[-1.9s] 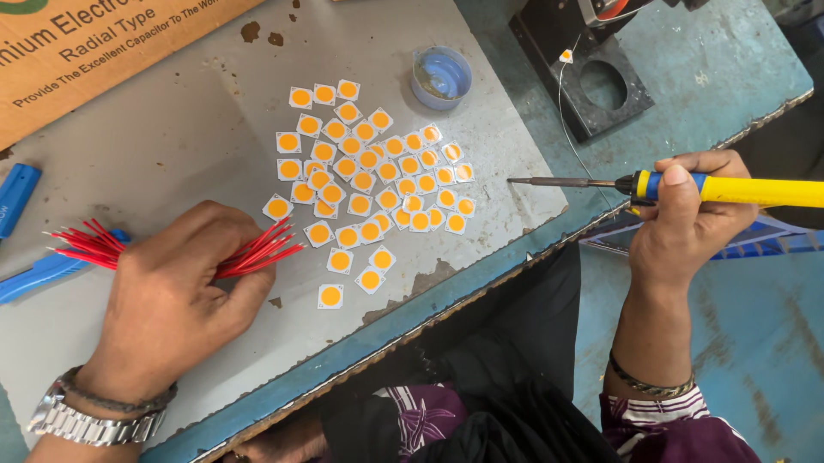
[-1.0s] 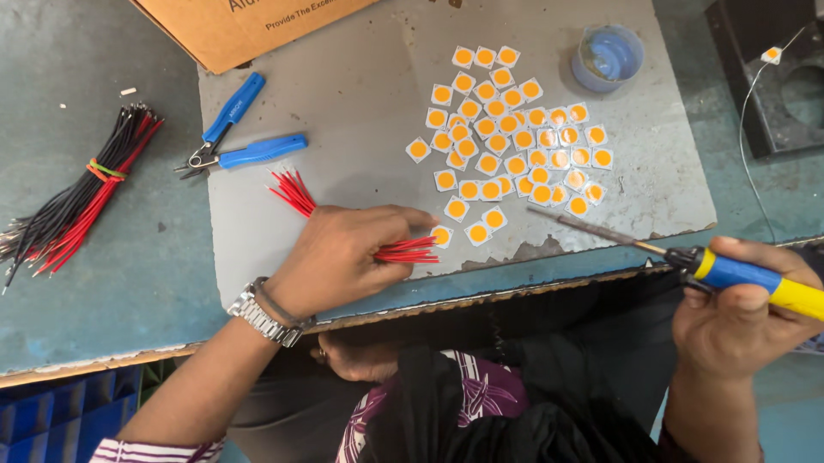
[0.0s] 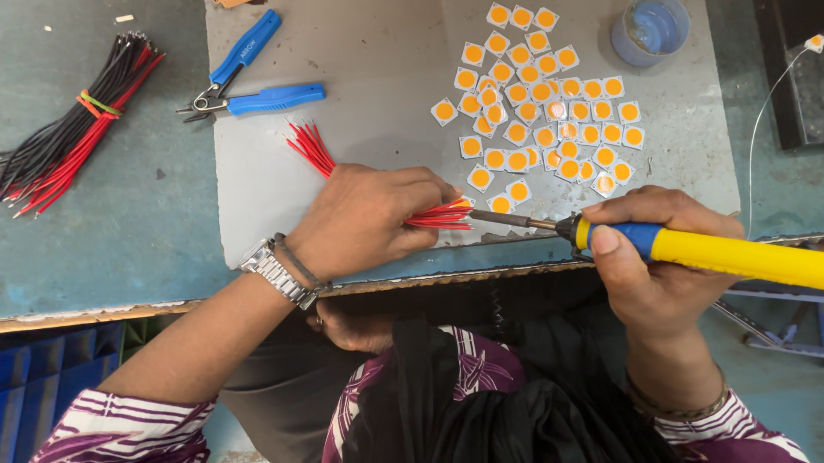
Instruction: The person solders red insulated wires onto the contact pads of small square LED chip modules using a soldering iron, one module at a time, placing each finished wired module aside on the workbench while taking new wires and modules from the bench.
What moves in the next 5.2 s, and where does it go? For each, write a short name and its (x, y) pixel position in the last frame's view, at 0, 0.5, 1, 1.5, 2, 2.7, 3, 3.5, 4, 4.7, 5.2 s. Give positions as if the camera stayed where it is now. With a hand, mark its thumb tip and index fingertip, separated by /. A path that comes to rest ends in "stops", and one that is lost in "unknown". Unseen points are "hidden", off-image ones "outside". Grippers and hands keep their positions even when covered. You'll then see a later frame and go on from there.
yellow and blue soldering iron: (599, 237) (608, 232) (600, 222) (620, 212) (617, 211) (581, 185) (570, 187) (611, 197) (724, 299) (668, 312) (718, 284)
bunch of red wires: (371, 197) (376, 195) (378, 193) (377, 193) (377, 194) (381, 193) (380, 192) (379, 190) (373, 193) (368, 203) (386, 204)
square LED module with orange center: (463, 205) (464, 203) (466, 201) (466, 200) (465, 201) (465, 201) (464, 201) (465, 200) (476, 204) (475, 217) (478, 215)
left hand: (434, 235)/(443, 203) (438, 232)/(447, 197) (433, 226)/(448, 197) (431, 227)/(449, 198) (430, 228)/(449, 197) (438, 226)/(445, 202) (436, 225)/(446, 200) (434, 223)/(445, 199) (426, 232)/(436, 209) (422, 245)/(426, 222) (440, 238)/(455, 209)
right hand: (598, 226)/(601, 217) (608, 226)/(610, 214) (599, 213)/(602, 199) (624, 204)/(626, 198) (621, 204)/(620, 196) (574, 182)/(576, 167) (566, 183)/(565, 169) (612, 196)/(612, 179) (714, 330)/(751, 297) (626, 326)/(667, 313) (745, 290)/(743, 274)

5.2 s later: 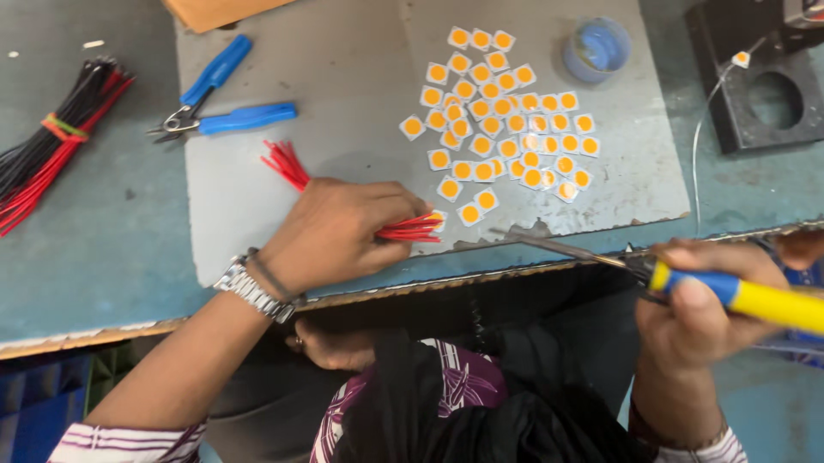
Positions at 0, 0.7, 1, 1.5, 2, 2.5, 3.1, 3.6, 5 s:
yellow and blue soldering iron: (669, 280) (572, 223) (555, 212) (569, 183) (562, 186) (571, 187) (782, 190) (805, 203) (821, 223)
bunch of red wires: (346, 212) (357, 208) (355, 207) (356, 202) (357, 201) (354, 201) (346, 206) (252, 190) (286, 183)
square LED module with orange center: (435, 220) (430, 216) (429, 214) (429, 209) (428, 207) (425, 207) (429, 212) (358, 125) (328, 54)
left hand: (402, 245)/(416, 216) (407, 238)/(414, 213) (410, 238)/(415, 211) (410, 237)/(420, 208) (412, 237)/(419, 206) (410, 237)/(416, 205) (402, 247)/(415, 212) (327, 166)/(305, 158) (343, 182)/(336, 179)
right hand: (693, 286)/(691, 270) (572, 218)/(578, 205) (553, 207)/(557, 188) (569, 176)/(572, 163) (560, 179)/(561, 164) (572, 178)/(575, 160) outside/(798, 183) outside outside

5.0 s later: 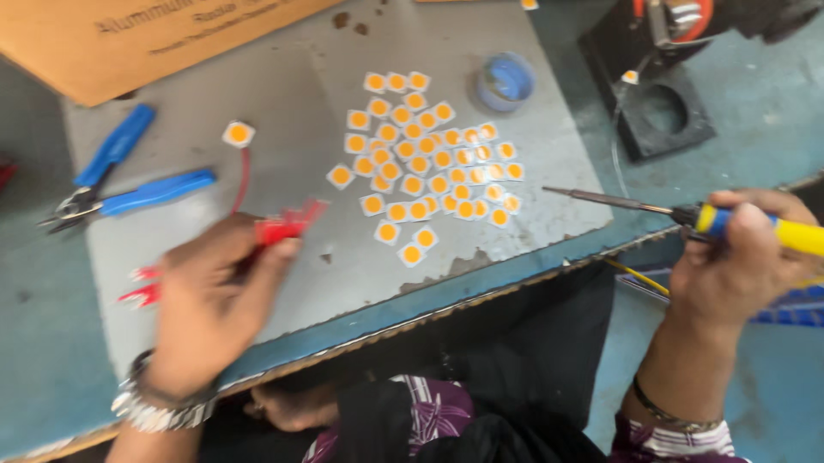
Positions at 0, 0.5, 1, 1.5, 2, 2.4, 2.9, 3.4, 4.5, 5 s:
yellow and blue soldering iron: (716, 221) (486, 220) (425, 211) (406, 218) (398, 225) (468, 229) (540, 285) (502, 287) (488, 290) (503, 278)
bunch of red wires: (221, 257) (250, 261) (253, 262) (259, 266) (277, 278) (274, 280) (278, 280) (284, 279) stops
square LED module with orange center: (388, 233) (388, 233) (388, 233) (373, 271) stops
left hand: (284, 246)/(276, 243) (331, 271)/(314, 263) (334, 275)/(314, 267) (331, 284)/(316, 276) (347, 303)/(359, 267) (351, 308)/(362, 268) (350, 307)/(354, 279) (349, 306)/(356, 276) (351, 304)/(361, 268) (350, 304)/(360, 265)
right hand: (751, 211)/(734, 209) (469, 255)/(471, 232) (404, 259)/(396, 223) (389, 278)/(382, 239) (386, 278)/(377, 241) (445, 277)/(456, 223) (551, 286)/(547, 262) (504, 285)/(504, 263) (485, 286)/(488, 268) (500, 276)/(503, 256)

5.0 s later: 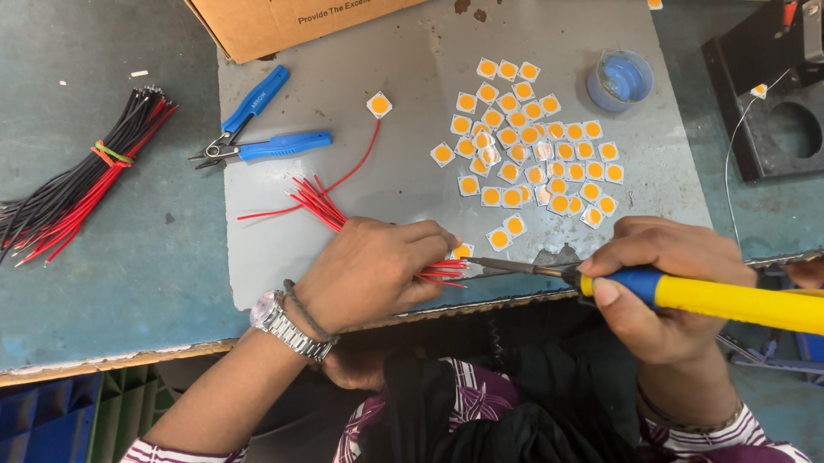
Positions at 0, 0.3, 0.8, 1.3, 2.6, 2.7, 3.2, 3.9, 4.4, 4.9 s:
yellow and blue soldering iron: (599, 283) (589, 283) (579, 289) (581, 289) (655, 336) (667, 338) (638, 303) (593, 292) (607, 290) (587, 294)
bunch of red wires: (376, 248) (376, 248) (375, 248) (375, 248) (356, 247) (357, 246) (377, 247) stops
left hand: (430, 283)/(445, 248) (431, 282)/(445, 250) (430, 283)/(445, 248) (429, 284)/(444, 250) (415, 291)/(415, 267) (418, 291)/(421, 265) (435, 280)/(449, 245) (441, 278)/(445, 250) stops
right hand: (598, 280)/(601, 262) (587, 281)/(590, 262) (577, 287)/(577, 269) (580, 289)/(579, 269) (623, 347)/(656, 331) (637, 349)/(674, 333) (649, 306)/(646, 287) (593, 287)/(598, 269) (605, 285)/(607, 266) (585, 289)/(591, 273)

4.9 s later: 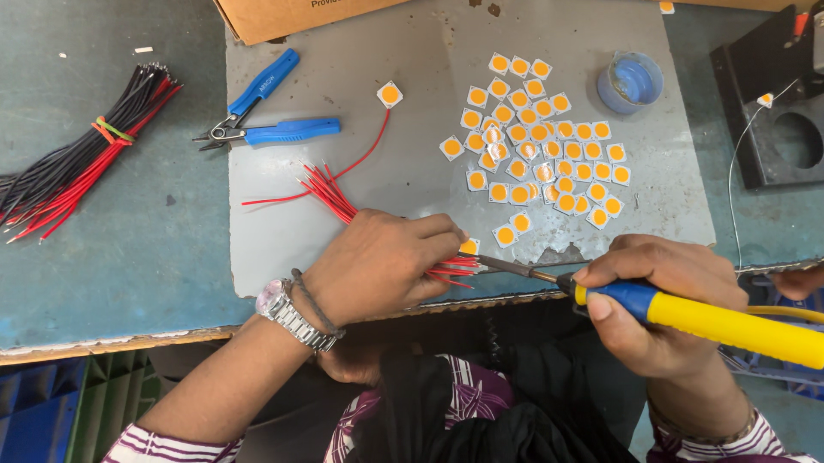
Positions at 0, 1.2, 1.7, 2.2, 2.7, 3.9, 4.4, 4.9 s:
yellow and blue soldering iron: (594, 295) (670, 225) (553, 213) (528, 204) (513, 215) (615, 298) (610, 289) (607, 300)
bunch of red wires: (385, 240) (324, 201) (303, 198) (362, 224) (370, 238) (383, 235) stops
square LED module with orange center: (469, 247) (416, 152) (366, 102) (399, 90) stops
square LED module with orange center: (505, 235) (505, 235) (474, 240) (478, 240) (471, 247) stops
square LED module with orange center: (521, 223) (521, 223) (503, 242) (522, 249) stops
left hand: (443, 277)/(450, 250) (384, 192)/(379, 173) (365, 164)/(356, 155) (419, 245)/(424, 223) (433, 275)/(440, 252) (440, 271)/(465, 242) stops
right hand: (592, 289)/(597, 274) (654, 270)/(660, 243) (509, 253)/(528, 222) (500, 250)/(503, 215) (468, 260)/(490, 223) (632, 301)/(629, 281) (616, 290)/(619, 268) (610, 297)/(615, 278)

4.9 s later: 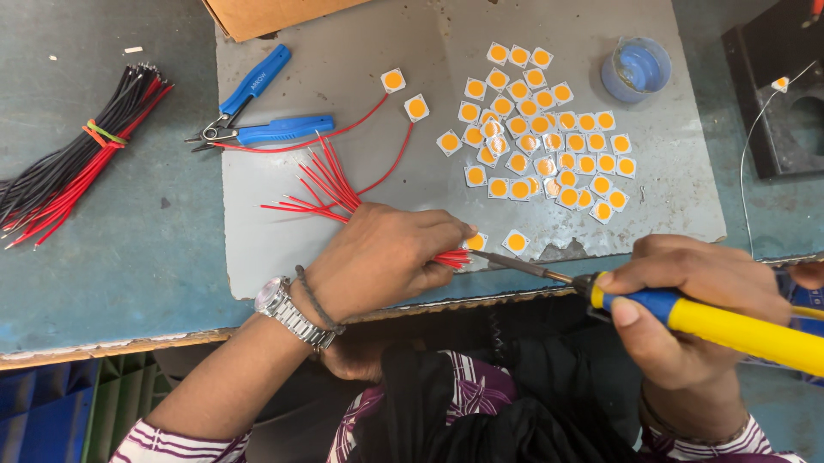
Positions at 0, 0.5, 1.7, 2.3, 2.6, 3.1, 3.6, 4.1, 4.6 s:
yellow and blue soldering iron: (612, 296) (605, 291) (628, 222) (568, 217) (530, 211) (530, 203) (522, 205) (618, 238) (617, 299)
bunch of red wires: (384, 231) (385, 232) (284, 198) (367, 216) (370, 227) (367, 232) (374, 236) stops
square LED module with orange center: (475, 242) (475, 240) (359, 110) (366, 132) stops
square LED module with orange center: (516, 242) (516, 242) (516, 242) (516, 242) (502, 250) (497, 244) (498, 250) (486, 248) (482, 250)
left hand: (438, 265)/(465, 236) (439, 264)/(462, 234) (359, 166)/(340, 155) (431, 240)/(445, 217) (430, 255)/(431, 240) (422, 254)/(420, 240) (434, 273)/(446, 247) (436, 272)/(447, 244) (439, 271)/(451, 242)
right hand: (614, 293)/(620, 274) (609, 291)/(616, 271) (597, 256)/(600, 236) (508, 264)/(543, 231) (477, 265)/(503, 223) (474, 257)/(505, 217) (468, 257)/(493, 215) (624, 289)/(637, 237) (635, 310)/(628, 284)

